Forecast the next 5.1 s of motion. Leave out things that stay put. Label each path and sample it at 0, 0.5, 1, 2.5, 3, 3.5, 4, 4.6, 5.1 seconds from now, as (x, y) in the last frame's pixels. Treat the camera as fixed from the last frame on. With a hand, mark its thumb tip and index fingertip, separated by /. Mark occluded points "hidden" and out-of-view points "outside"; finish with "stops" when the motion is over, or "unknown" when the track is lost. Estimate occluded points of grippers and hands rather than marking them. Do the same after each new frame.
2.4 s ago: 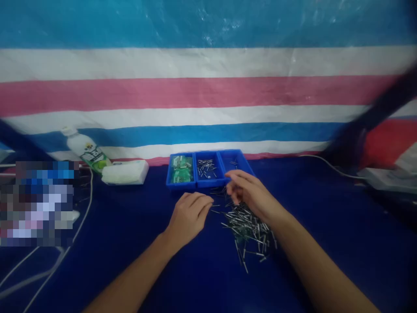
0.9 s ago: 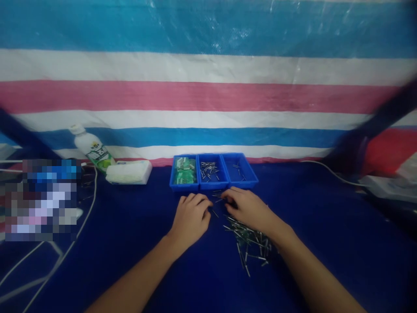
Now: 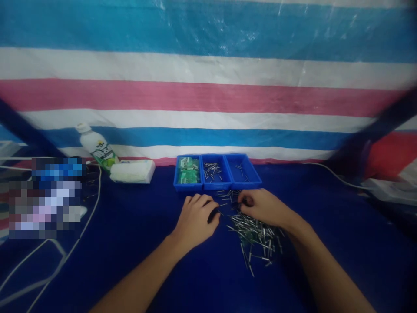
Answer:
left hand: (217, 212)/(220, 207) (218, 213)/(220, 208) (218, 212)/(220, 207) (218, 213)/(220, 208) (218, 214)/(220, 213) (218, 211)/(217, 213) (218, 211)/(217, 212) (218, 211)/(217, 212) (214, 204)/(215, 206)
right hand: (244, 205)/(240, 205) (242, 209)/(237, 206) (240, 208)/(237, 208) (234, 187)/(234, 187) (231, 210)/(229, 211) (230, 195)/(217, 190) (236, 187)/(227, 180) (238, 180)/(247, 193) (223, 205)/(218, 202)

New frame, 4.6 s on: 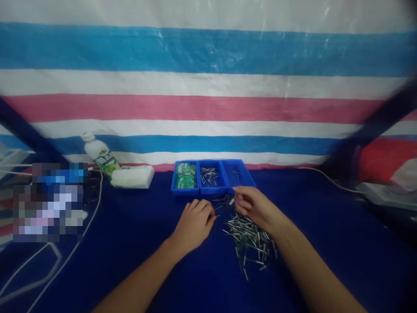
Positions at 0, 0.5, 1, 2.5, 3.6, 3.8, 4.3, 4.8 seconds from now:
small metal pin: hidden hidden hidden hidden hidden hidden (228, 198) (233, 206)
left hand: (214, 216)/(213, 218) (210, 209)/(211, 212) (212, 207)/(214, 206) (214, 215)/(218, 211) stops
right hand: (231, 186)/(241, 198) (218, 209)/(214, 207) (218, 215)/(205, 202) (237, 210)/(233, 209) (237, 210)/(235, 211) (235, 211)/(232, 211) (226, 197)/(221, 191) (230, 187)/(245, 201)

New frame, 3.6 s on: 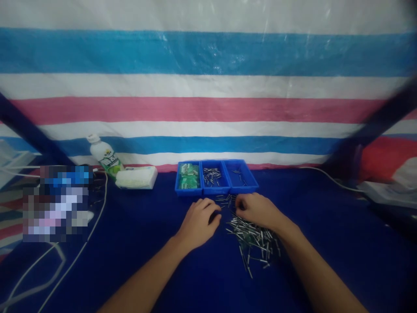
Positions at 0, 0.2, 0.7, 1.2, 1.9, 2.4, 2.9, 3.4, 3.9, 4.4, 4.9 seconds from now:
pile of small metal pins: (254, 239) (254, 239) (254, 239) (254, 239) (254, 239) (249, 225) (233, 210) (237, 229) stops
small metal pin: hidden hidden (232, 197) (237, 205) hidden hidden hidden hidden hidden hidden hidden
left hand: (219, 214)/(222, 211) (218, 214)/(222, 211) (218, 213)/(222, 211) (218, 213)/(222, 211) (220, 216)/(223, 213) (244, 269)/(250, 253) (228, 252)/(225, 249) (223, 242)/(222, 243) (205, 197)/(204, 203) (209, 200)/(206, 207) (213, 206)/(212, 212)
right hand: (240, 209)/(238, 209) (239, 210)/(236, 210) (230, 196)/(225, 190) (233, 186)/(249, 200) (253, 175)/(259, 186) (245, 231)/(249, 208) (225, 220)/(229, 205) (222, 186)/(218, 178) (213, 203)/(204, 197) (215, 200)/(204, 198) (232, 179)/(232, 186)

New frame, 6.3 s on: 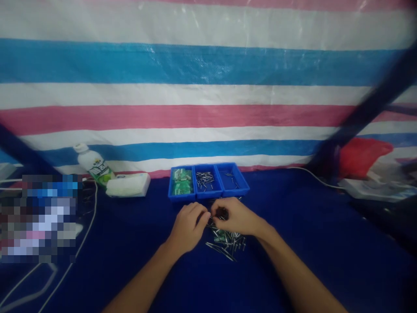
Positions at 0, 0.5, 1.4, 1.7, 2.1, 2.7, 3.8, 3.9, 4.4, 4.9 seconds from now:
small metal pin: (211, 215) (203, 208) hidden hidden hidden hidden hidden hidden hidden hidden
left hand: (207, 212)/(207, 220) (199, 205)/(199, 218) (203, 209)/(208, 215) (206, 211)/(209, 217) (206, 209)/(208, 209) (202, 205)/(201, 212) (204, 208)/(201, 217) (205, 208)/(202, 217) (205, 209)/(203, 218) (204, 207)/(204, 209)
right hand: (217, 220)/(214, 220) (209, 206)/(205, 205) (255, 214)/(255, 211) (252, 214)/(245, 209) (215, 202)/(213, 202) (209, 207)/(202, 205) (223, 186)/(222, 193) (223, 189)/(223, 194) (215, 205)/(214, 205) (211, 203)/(208, 204)

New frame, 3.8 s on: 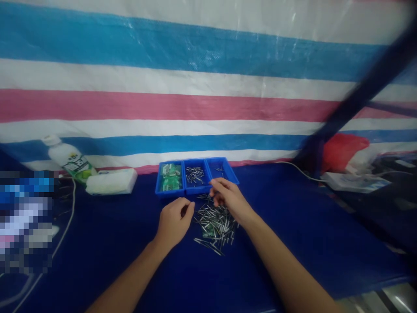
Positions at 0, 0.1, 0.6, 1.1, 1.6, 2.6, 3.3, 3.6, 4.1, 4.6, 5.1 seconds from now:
small metal pin: hidden hidden hidden (195, 199) (204, 185) hidden hidden hidden hidden hidden hidden
small metal pin: hidden hidden hidden hidden hidden hidden hidden hidden (198, 210) (195, 204) (212, 191)
left hand: (193, 203)/(190, 212) (193, 203)/(191, 213) (194, 205)/(192, 213) (193, 202)/(193, 204) (194, 204)/(196, 205) (194, 207)/(197, 211) (194, 213)/(201, 212) (199, 211)/(200, 212) (197, 208)/(198, 215) (188, 204)/(192, 211) (185, 200)/(187, 210)
right hand: (212, 180)/(211, 188) (212, 183)/(213, 189) (205, 200)/(204, 200) (200, 198)/(197, 200) (209, 187)/(203, 185) (220, 193)/(218, 196) (217, 213)/(215, 215) (217, 212)/(214, 214) (200, 213)/(199, 215) (202, 201)/(200, 198) (210, 185)/(219, 202)

